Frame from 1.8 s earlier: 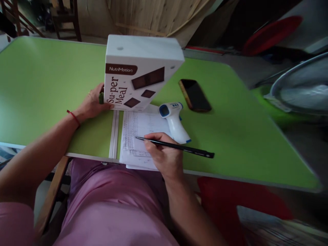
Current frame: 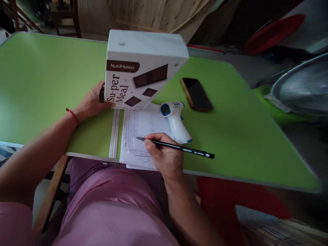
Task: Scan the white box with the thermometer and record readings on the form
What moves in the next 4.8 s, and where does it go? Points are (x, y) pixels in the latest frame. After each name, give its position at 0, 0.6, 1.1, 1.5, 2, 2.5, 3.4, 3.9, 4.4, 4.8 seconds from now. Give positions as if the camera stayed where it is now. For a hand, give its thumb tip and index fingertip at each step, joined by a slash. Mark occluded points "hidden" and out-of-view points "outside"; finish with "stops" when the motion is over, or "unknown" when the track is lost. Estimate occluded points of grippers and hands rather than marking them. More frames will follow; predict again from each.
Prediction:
white Super Meal box: (141, 70) (141, 70) (141, 70) (141, 70) (141, 70) (141, 70) (140, 71) (139, 74) (135, 81) (131, 89)
black pen: (176, 146) (178, 146) (176, 146) (179, 147) (179, 146) (178, 146) (183, 149) (150, 141) (150, 129) (152, 140)
left hand: (113, 106)/(112, 88) (113, 106)/(112, 88) (114, 106)/(112, 88) (113, 106)/(112, 88) (112, 106)/(112, 88) (112, 106)/(112, 88) (112, 106)/(111, 89) (120, 107)/(114, 79) unknown
right hand: (145, 139)/(144, 140) (147, 138)/(146, 139) (146, 138)/(146, 140) (149, 137)/(148, 139) (149, 139)/(148, 140) (148, 138)/(147, 139) (152, 137)/(149, 137) (156, 132)/(147, 126) (150, 130)/(145, 125) (160, 122)/(164, 117)

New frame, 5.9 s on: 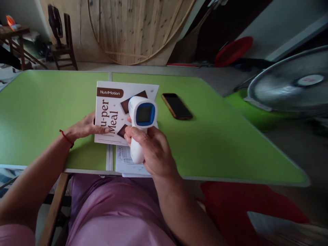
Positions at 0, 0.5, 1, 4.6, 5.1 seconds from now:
white Super Meal box: (125, 113) (125, 112) (125, 112) hidden (127, 94)
white and blue infrared thermometer: (140, 127) (139, 127) (139, 128) (162, 132) (162, 132)
right hand: (127, 128)/(124, 130) (128, 125)/(126, 129) (127, 126)/(126, 129) (142, 150)/(143, 152) (141, 150)/(141, 152)

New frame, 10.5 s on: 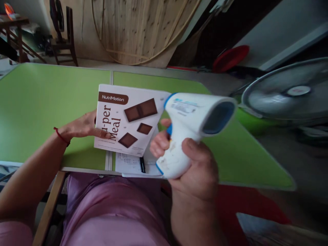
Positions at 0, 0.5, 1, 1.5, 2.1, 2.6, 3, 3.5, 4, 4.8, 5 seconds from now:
white Super Meal box: (130, 120) (132, 118) (130, 117) (130, 117) (130, 117) (130, 117) (130, 117) (129, 100) (133, 99) (134, 96) (134, 96)
black pen: (142, 163) (142, 163) (142, 163) (142, 163) (142, 163) (142, 163) (142, 163) (142, 163) (144, 153) (159, 160) (157, 159)
white and blue infrared thermometer: (187, 131) (152, 135) (148, 133) (150, 133) (149, 133) (151, 134) (184, 125) (158, 129) (158, 133) stops
left hand: (113, 140)/(120, 122) (114, 140)/(121, 124) (113, 138)/(118, 125) (114, 138)/(119, 125) (114, 137)/(120, 124) (113, 138)/(119, 124) (112, 137)/(116, 126) (113, 123)/(109, 104) (110, 130)/(106, 106) (109, 131)/(105, 110) (109, 131)/(106, 110)
right hand: (176, 137)/(163, 126) (141, 138)/(135, 131) (137, 133)/(132, 135) (138, 134)/(133, 136) (136, 134)/(131, 133) (138, 136)/(135, 134) (177, 128)/(174, 127) (154, 134)/(160, 128) (142, 143)/(138, 135) (138, 150)/(137, 150) (136, 150)/(136, 152)

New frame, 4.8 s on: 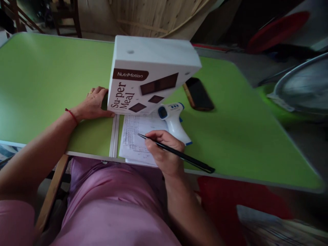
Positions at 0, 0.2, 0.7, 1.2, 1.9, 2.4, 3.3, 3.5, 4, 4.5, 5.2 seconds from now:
black pen: (176, 152) (173, 151) (171, 152) (173, 151) (173, 151) (172, 153) (175, 153) (176, 153) (175, 152) (174, 152) (154, 141)
right hand: (145, 139)/(144, 138) (144, 139)/(143, 141) (143, 139)/(143, 141) (145, 138)/(144, 141) (145, 139)/(144, 141) (145, 139)/(144, 141) (148, 139)/(147, 142) (148, 140)/(147, 143) (147, 138)/(146, 141) (147, 138)/(146, 141) (151, 136)/(147, 130)

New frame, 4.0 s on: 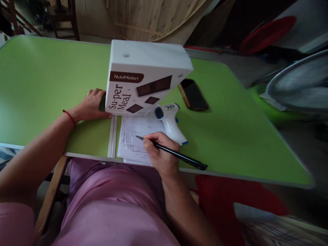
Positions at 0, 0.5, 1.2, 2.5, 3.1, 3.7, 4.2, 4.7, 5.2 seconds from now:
white Super Meal box: (144, 79) (144, 79) (144, 79) (144, 103) (146, 103) stops
black pen: (172, 152) (170, 152) (152, 141) (152, 141) hidden hidden hidden hidden hidden
white and blue infrared thermometer: (170, 122) (170, 122) (170, 122) (235, 117) (172, 122) (173, 122) (173, 122) (173, 123) (176, 125)
left hand: (112, 118)/(111, 96) (112, 118)/(110, 96) (112, 118)/(109, 94) (123, 124)/(123, 107) (122, 128)/(125, 110) (123, 128)/(126, 111) (123, 129)/(126, 110) (122, 129)/(126, 111) (122, 129)/(124, 112)
right hand: (145, 139)/(144, 141) (144, 138)/(144, 142) (149, 136)/(145, 130) (197, 123)/(188, 114) (161, 120)/(150, 124) (162, 120)/(149, 120) (162, 121)/(148, 119) (163, 123)/(149, 121) (167, 125)/(157, 125)

